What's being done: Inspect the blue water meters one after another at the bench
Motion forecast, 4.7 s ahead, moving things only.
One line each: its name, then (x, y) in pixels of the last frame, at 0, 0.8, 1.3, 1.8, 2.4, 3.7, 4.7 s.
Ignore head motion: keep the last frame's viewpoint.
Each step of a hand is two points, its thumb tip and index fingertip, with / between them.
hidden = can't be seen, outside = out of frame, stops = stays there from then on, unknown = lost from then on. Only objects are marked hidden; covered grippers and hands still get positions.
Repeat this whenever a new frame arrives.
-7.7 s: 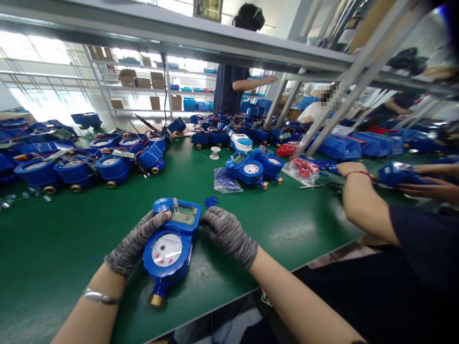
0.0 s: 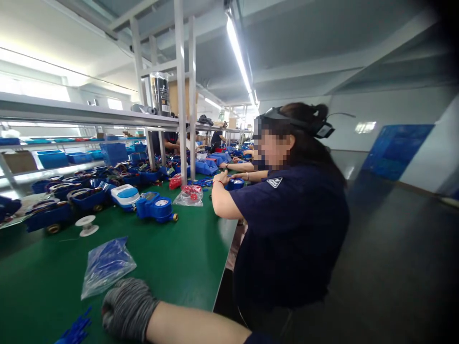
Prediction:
right hand: (103, 323)/(106, 316) (106, 302)/(107, 302) outside outside (100, 302)/(91, 303) outside outside

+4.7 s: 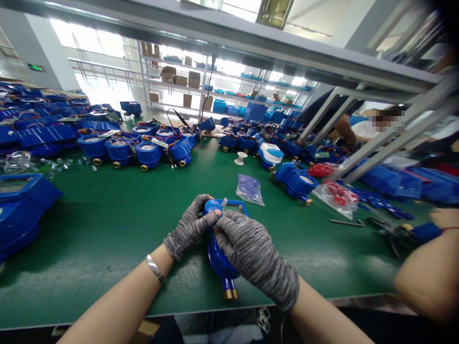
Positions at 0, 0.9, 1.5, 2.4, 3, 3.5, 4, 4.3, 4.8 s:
blue water meter: (223, 239) (218, 236) (209, 235) (206, 238) (206, 238) (205, 237) (209, 242) (210, 239) (213, 234)
left hand: (220, 212)/(215, 202) (211, 206)/(212, 195) (203, 259)/(181, 224) (200, 254)/(187, 233) (200, 254)/(186, 233) (200, 255)/(187, 234) (185, 240)/(185, 226) (185, 232)/(186, 222) (193, 213)/(189, 201)
right hand: (218, 229)/(212, 223) (262, 212)/(257, 207) (242, 209)/(240, 209) (234, 238)/(231, 238) (231, 249)/(225, 240) (225, 238)/(224, 251) (237, 209)/(237, 209) (242, 214)/(240, 215) (244, 218)/(242, 220)

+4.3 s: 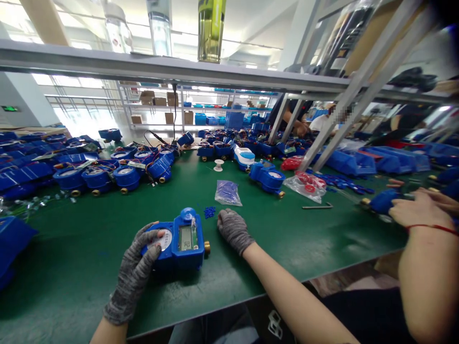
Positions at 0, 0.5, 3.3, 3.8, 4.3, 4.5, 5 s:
blue water meter: (177, 245) (184, 239) hidden hidden (44, 256) stops
blue water meter: (267, 178) (267, 178) hidden (272, 187) (219, 251) (176, 261) (183, 256)
left hand: (158, 244)/(160, 234) (163, 224)/(163, 214) unknown

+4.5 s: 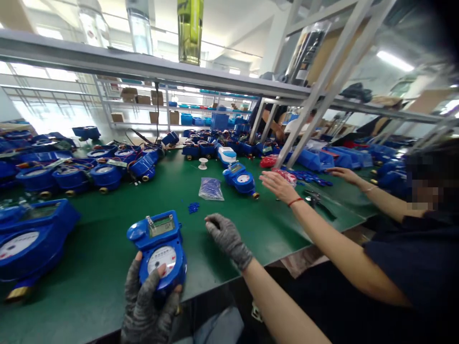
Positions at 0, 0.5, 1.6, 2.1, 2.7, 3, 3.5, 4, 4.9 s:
blue water meter: (159, 252) (165, 248) hidden (167, 248) stops
right hand: (207, 225)/(204, 223) (202, 205)/(200, 203) (204, 218)/(206, 218) (214, 217)/(215, 217) (201, 228)/(199, 228) (187, 239)/(187, 240) (185, 255)/(185, 251) (188, 237)/(185, 238) (209, 217)/(209, 216)

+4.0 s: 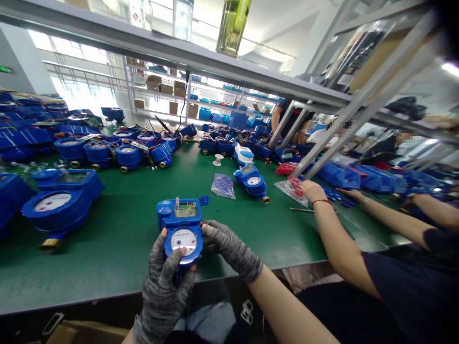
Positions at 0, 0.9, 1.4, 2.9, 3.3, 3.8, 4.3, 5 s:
right hand: (203, 225)/(197, 226) (219, 212)/(219, 211) (214, 203)/(212, 204) (188, 217)/(183, 213) (213, 196)/(210, 194) (218, 209)/(217, 208) (220, 206)/(218, 206) (212, 229)/(208, 227)

